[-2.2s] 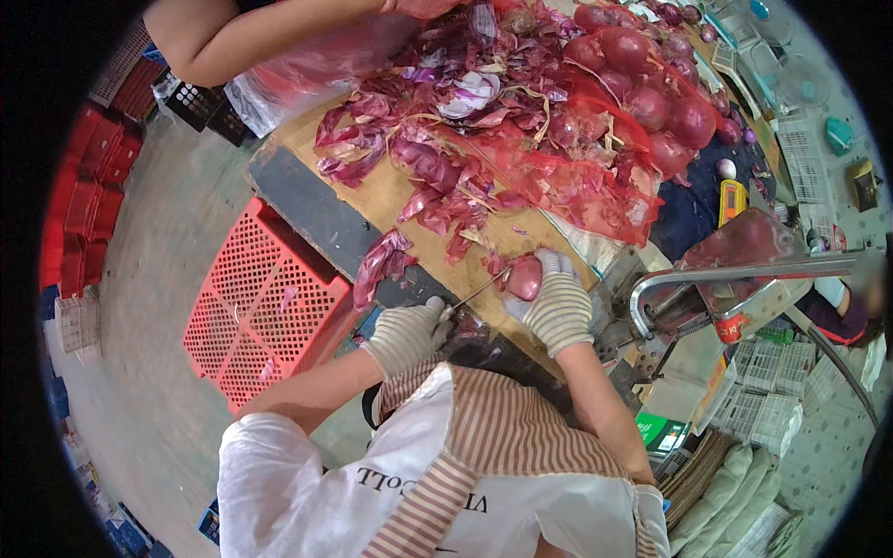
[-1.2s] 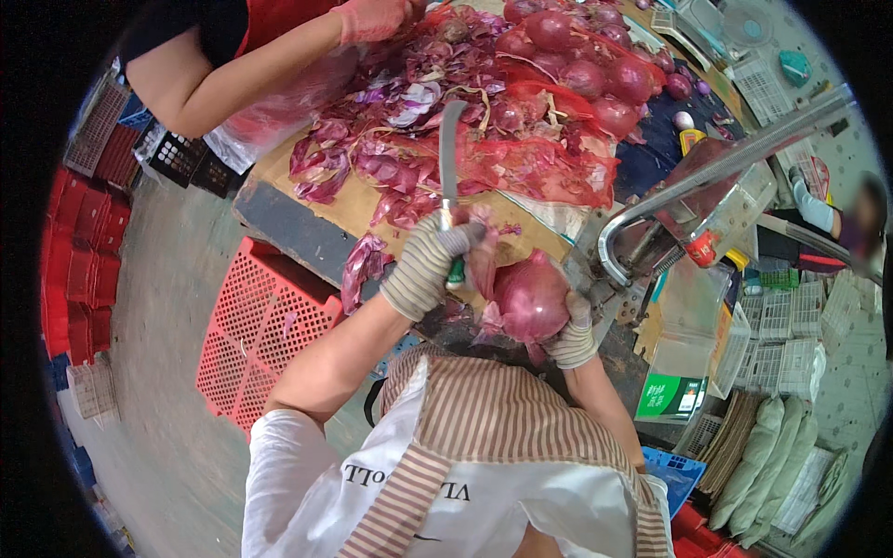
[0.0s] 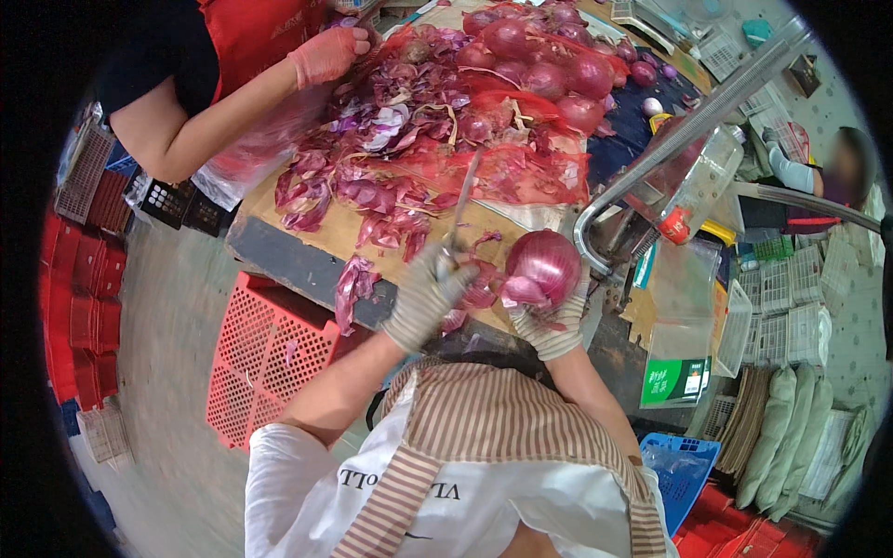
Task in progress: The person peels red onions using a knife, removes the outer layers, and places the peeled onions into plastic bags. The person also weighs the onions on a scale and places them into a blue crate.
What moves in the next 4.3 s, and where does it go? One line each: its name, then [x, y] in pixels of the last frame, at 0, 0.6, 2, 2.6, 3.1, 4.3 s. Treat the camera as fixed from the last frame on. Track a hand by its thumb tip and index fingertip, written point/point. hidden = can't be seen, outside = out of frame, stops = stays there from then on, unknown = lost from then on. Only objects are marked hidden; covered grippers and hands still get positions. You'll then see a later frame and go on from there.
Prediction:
large red onion: [543, 269] [525, 290] [537, 305] [557, 290] [556, 300] [512, 337]
curved knife with green handle: [459, 216] [499, 237] [491, 250] [476, 327] [437, 297] [513, 276]
left hand: [476, 278]/[466, 263] [510, 286]/[506, 257] [502, 299]/[504, 261] [447, 338]/[450, 307] [446, 312]/[441, 288] [519, 291]/[518, 270]
right hand: [585, 258]/[538, 245] [560, 276]/[534, 258] [592, 287]/[523, 278] [607, 279]/[536, 270] [606, 278]/[536, 271] [520, 364]/[511, 287]

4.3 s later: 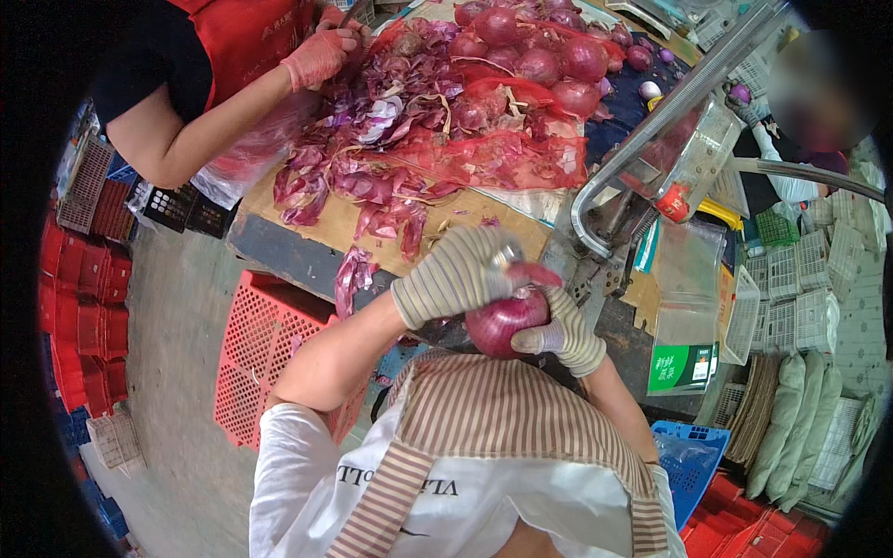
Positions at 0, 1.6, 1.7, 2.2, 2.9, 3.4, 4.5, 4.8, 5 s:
large red onion: [507, 319] [751, 249] [743, 211] [721, 187] [714, 142] stops
curved knife with green handle: [508, 259] [473, 223] [465, 222] [472, 221] [473, 219] [468, 224] stops
left hand: [515, 274]/[513, 253] [450, 247]/[448, 232] [444, 245]/[441, 233] [448, 250]/[443, 236] [446, 249]/[441, 236] stops
right hand: [517, 348]/[508, 271] [769, 249]/[754, 237] [752, 201]/[748, 203] [709, 164]/[722, 158] [719, 170]/[736, 169] [695, 211]/[715, 209] [660, 245]/[678, 243] stops

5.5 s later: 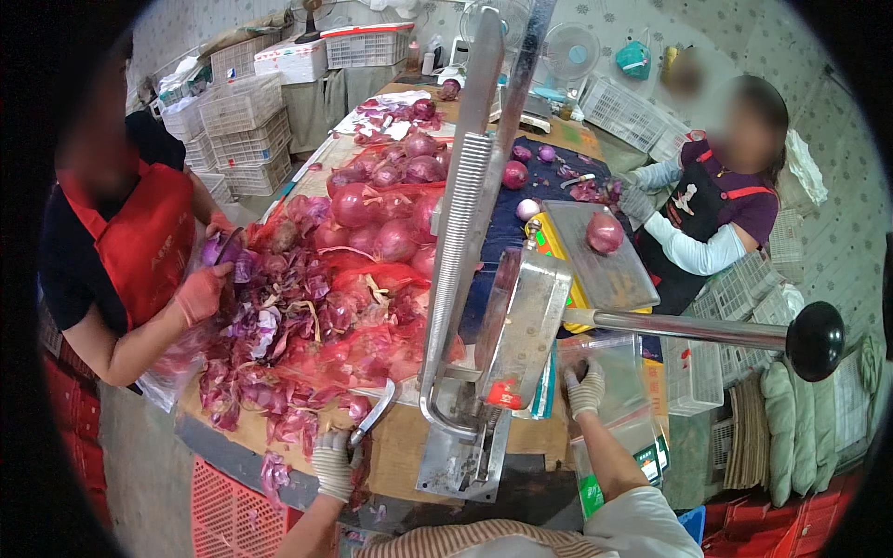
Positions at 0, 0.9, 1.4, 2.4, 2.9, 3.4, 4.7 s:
curved knife with green handle: [368, 420] [367, 409] [367, 403] [362, 403] [363, 400] [361, 402] [366, 406]
left hand: [355, 448]/[347, 434] [356, 437]/[347, 428] [353, 431]/[345, 422] [350, 429]/[343, 420] [348, 428]/[340, 421] [348, 429]/[339, 417] [353, 433]/[345, 424]
right hand: [568, 372]/[586, 359] [562, 391]/[582, 372] [638, 461]/[652, 456] [631, 458]/[638, 454] stops

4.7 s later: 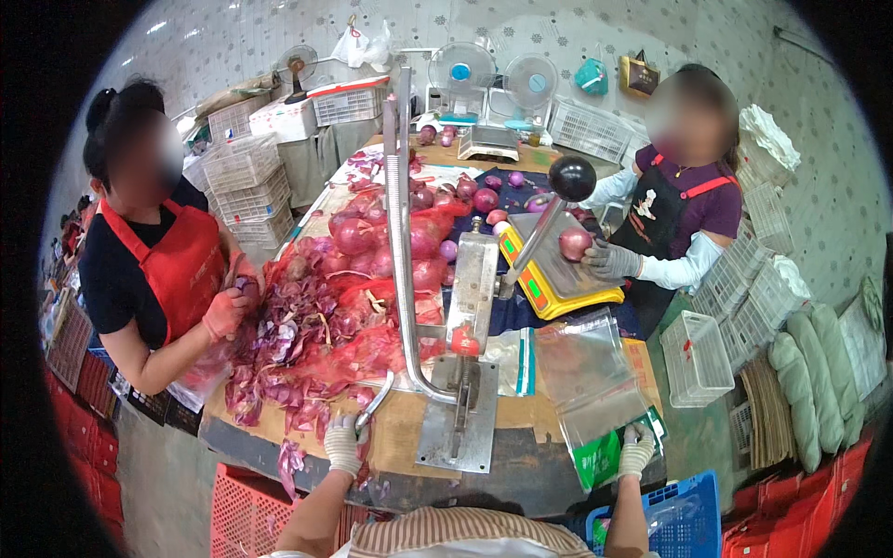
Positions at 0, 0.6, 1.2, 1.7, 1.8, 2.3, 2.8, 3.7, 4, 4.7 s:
curved knife with green handle: [374, 405] [368, 405] [358, 416] [378, 413] [384, 409] stops
medium red onion: hidden hidden hidden hidden hidden hidden hidden [386, 208] [394, 195] [350, 320]
left hand: [363, 426]/[355, 418] [358, 427]/[351, 418] [350, 434]/[343, 426] [376, 431]/[365, 425] [380, 429]/[369, 419] [420, 277]/[412, 264] [418, 228]/[411, 233] [400, 217]/[389, 207] [380, 186]/[390, 188] [343, 321]/[346, 303]
right hand: [630, 430]/[634, 428] [604, 377]/[612, 367] [482, 237]/[486, 218] [540, 303]/[541, 299] [553, 339]/[554, 334] [555, 458]/[574, 446] [551, 456]/[567, 445] [554, 468]/[566, 458] [553, 464]/[567, 453] [471, 430]/[473, 422]

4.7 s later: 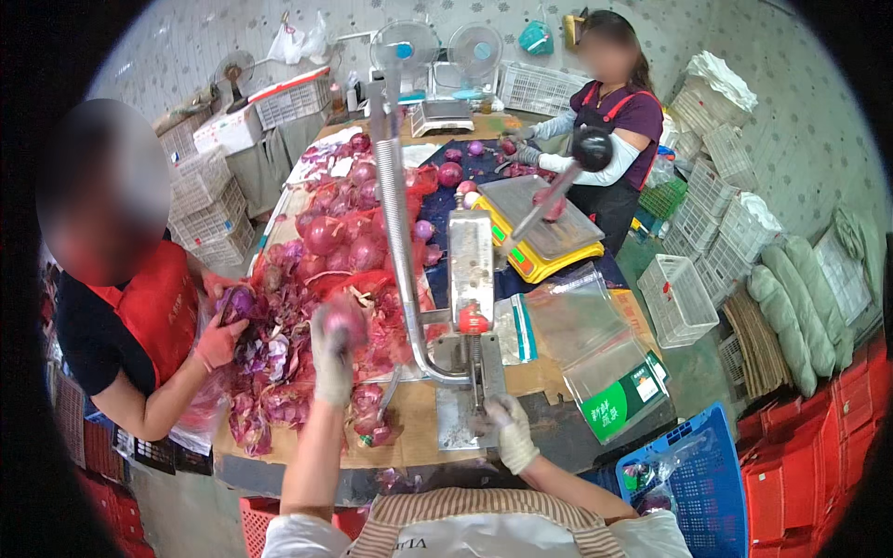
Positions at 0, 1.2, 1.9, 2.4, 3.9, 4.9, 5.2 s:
curved knife with green handle: [385, 400] [378, 405] [388, 440] [391, 432] [395, 428] [352, 400] [352, 400]
medium red onion: [342, 324] [438, 436] [416, 414] [412, 414] [423, 434] [447, 433] [447, 424]
left hand: [335, 327]/[332, 306] [372, 422]/[361, 412] [383, 462]/[376, 461] [389, 456]/[382, 451] [382, 460]/[372, 451] [407, 423]/[406, 417] [406, 420]/[393, 399]
right hand: [488, 408]/[485, 399] [436, 452]/[436, 414] [415, 435]/[416, 398] [411, 435]/[410, 399] [429, 409]/[408, 424] [472, 410]/[437, 417] [476, 398]/[438, 405]

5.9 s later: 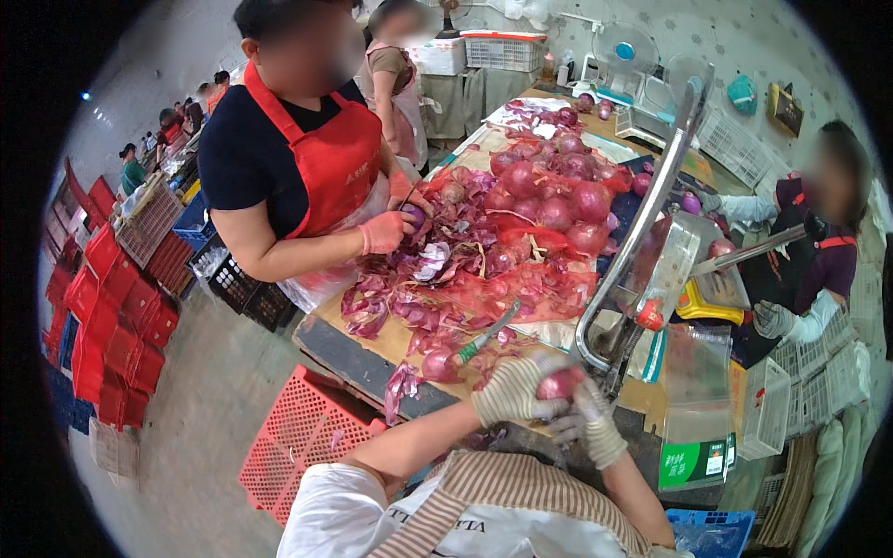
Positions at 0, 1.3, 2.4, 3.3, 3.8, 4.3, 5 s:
medium red onion: [560, 385] [612, 418] [670, 423] [669, 429] [654, 427] [668, 441] [680, 433]
left hand: [564, 400]/[567, 364] [623, 437]/[632, 401] [658, 427]/[670, 405] [657, 406]/[656, 407] [661, 444]/[660, 399] [679, 399]/[673, 407] [677, 454]/[693, 413]
right hand: [582, 380]/[567, 381] [646, 415]/[609, 397] [702, 421]/[663, 407] [703, 424]/[665, 412] [672, 433]/[658, 407] [671, 460]/[690, 429] [709, 439]/[669, 415]

